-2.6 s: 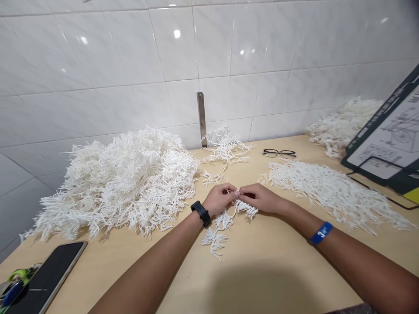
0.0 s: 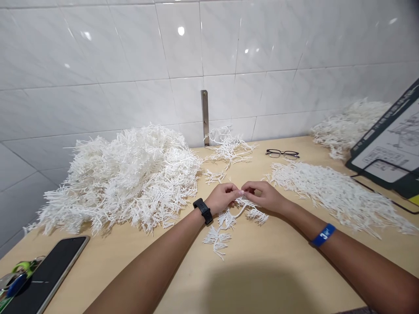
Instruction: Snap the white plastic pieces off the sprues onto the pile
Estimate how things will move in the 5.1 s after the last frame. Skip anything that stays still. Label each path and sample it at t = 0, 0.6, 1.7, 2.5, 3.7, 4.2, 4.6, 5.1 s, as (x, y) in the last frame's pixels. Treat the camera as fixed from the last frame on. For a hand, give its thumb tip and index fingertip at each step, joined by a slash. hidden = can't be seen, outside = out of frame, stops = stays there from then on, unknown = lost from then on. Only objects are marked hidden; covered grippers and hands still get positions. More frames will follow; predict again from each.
left hand: (246, 192)/(237, 196) (246, 193)/(239, 196) (249, 201)/(244, 203) (244, 194)/(239, 196) (238, 187)/(233, 189) (240, 189)/(236, 191) (241, 194)/(237, 195) (239, 197)/(238, 199)
right hand: (242, 193)/(241, 196) (241, 195)/(246, 203) (244, 201)/(253, 208) (264, 169)/(279, 178) (271, 164)/(273, 171) (249, 178)/(250, 188) (239, 193)/(245, 204) (243, 192)/(243, 202)

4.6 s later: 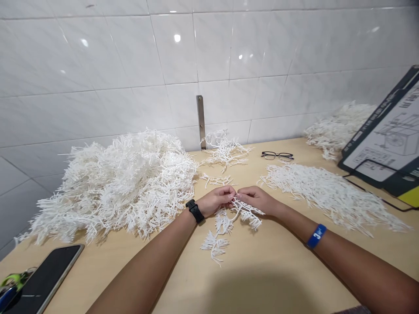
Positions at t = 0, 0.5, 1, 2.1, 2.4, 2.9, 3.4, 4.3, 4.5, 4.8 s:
white branching plastic sprue: (231, 219) (233, 220) (226, 212) (228, 214) (229, 215) (228, 216) (232, 218) (240, 217) stops
left hand: (237, 197)/(233, 199) (235, 201)/(234, 203) (223, 185)/(221, 187) (226, 189)/(224, 192) (227, 189)/(225, 192) (233, 189)/(229, 191) (243, 196)/(235, 198) (242, 195)/(231, 203) stops
right hand: (236, 197)/(241, 207) (239, 196)/(239, 205) (253, 177)/(268, 184) (266, 166)/(255, 168) (270, 166)/(265, 164) (239, 199)/(236, 200) (239, 192)/(244, 200) (243, 180)/(254, 189) stops

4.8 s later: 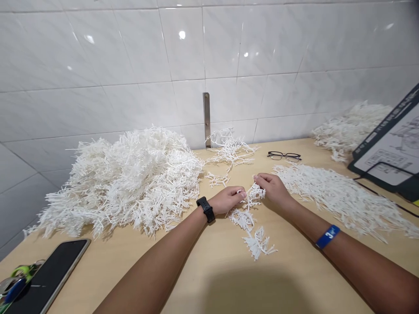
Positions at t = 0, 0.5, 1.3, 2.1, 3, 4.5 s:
white branching plastic sprue: (249, 215) (251, 215) (251, 229) (255, 224) (253, 222) (258, 223)
left hand: (251, 194)/(240, 201) (251, 194)/(240, 201) (257, 205)/(246, 213) (253, 197)/(248, 203) (255, 196)/(239, 203) (258, 196)/(241, 207)
right hand: (253, 177)/(263, 188) (255, 176)/(260, 185) (272, 167)/(271, 174) (250, 192)/(251, 201) (250, 180)/(257, 191) (250, 180)/(257, 191)

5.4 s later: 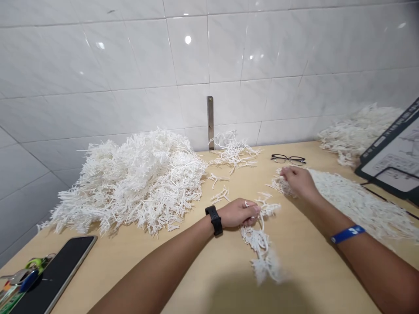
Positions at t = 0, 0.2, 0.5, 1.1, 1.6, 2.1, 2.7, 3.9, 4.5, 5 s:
white branching plastic sprue: (261, 236) (264, 237) (263, 235) (263, 225) (264, 225) (259, 212) (258, 228) (259, 224) (261, 230) (264, 230)
left hand: (265, 212)/(251, 223) (264, 207)/(252, 218) (264, 205)/(253, 218) (262, 202)/(251, 217) (254, 199)/(252, 209) (249, 192)/(246, 199) (251, 192)/(239, 207) (251, 193)/(242, 208) (259, 200)/(243, 214) (257, 198)/(247, 212)
right hand: (281, 168)/(279, 175) (278, 177)/(269, 174) (266, 175)/(262, 183) (260, 176)/(263, 185) (276, 175)/(268, 168) (251, 191)/(253, 198) (252, 190)/(260, 203) (264, 178)/(257, 183) (267, 175)/(274, 185) unknown

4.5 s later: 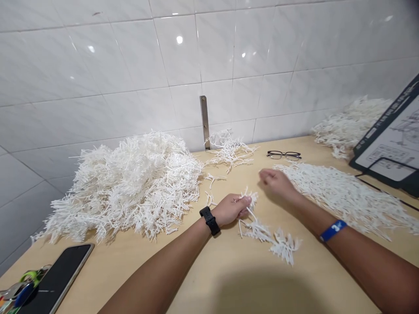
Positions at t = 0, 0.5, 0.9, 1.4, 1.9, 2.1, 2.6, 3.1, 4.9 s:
white branching plastic sprue: (259, 228) (262, 227) (262, 220) (261, 223) (260, 221) (257, 221) (258, 222) (252, 233) (247, 237)
left hand: (256, 198)/(241, 213) (254, 196)/(245, 210) (251, 193)/(242, 206) (247, 193)/(241, 206) (251, 194)/(245, 206) (247, 195)/(240, 204) (249, 191)/(246, 201) (249, 197)/(240, 210) (250, 200)/(236, 211)

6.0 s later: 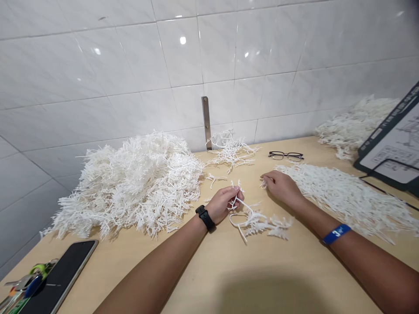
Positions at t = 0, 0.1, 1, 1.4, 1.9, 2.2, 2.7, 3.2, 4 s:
white branching plastic sprue: (253, 220) (253, 221) (249, 201) (254, 199) (252, 196) (246, 201) (242, 190) (243, 187) (250, 192)
left hand: (241, 187)/(241, 199) (240, 186)/(242, 197) (228, 178)/(225, 185) (256, 205)/(252, 194) (247, 195)/(247, 194) (244, 189)/(241, 196) (236, 183)/(236, 186) (230, 180)/(233, 179) (245, 190)/(240, 202)
right hand: (265, 178)/(262, 180) (266, 177)/(260, 176) (247, 194)/(253, 202) (249, 186)/(252, 195) (250, 187)/(243, 186) (245, 198)/(238, 194) (247, 190)/(243, 187) (249, 184)/(253, 195) (254, 178)/(259, 189)

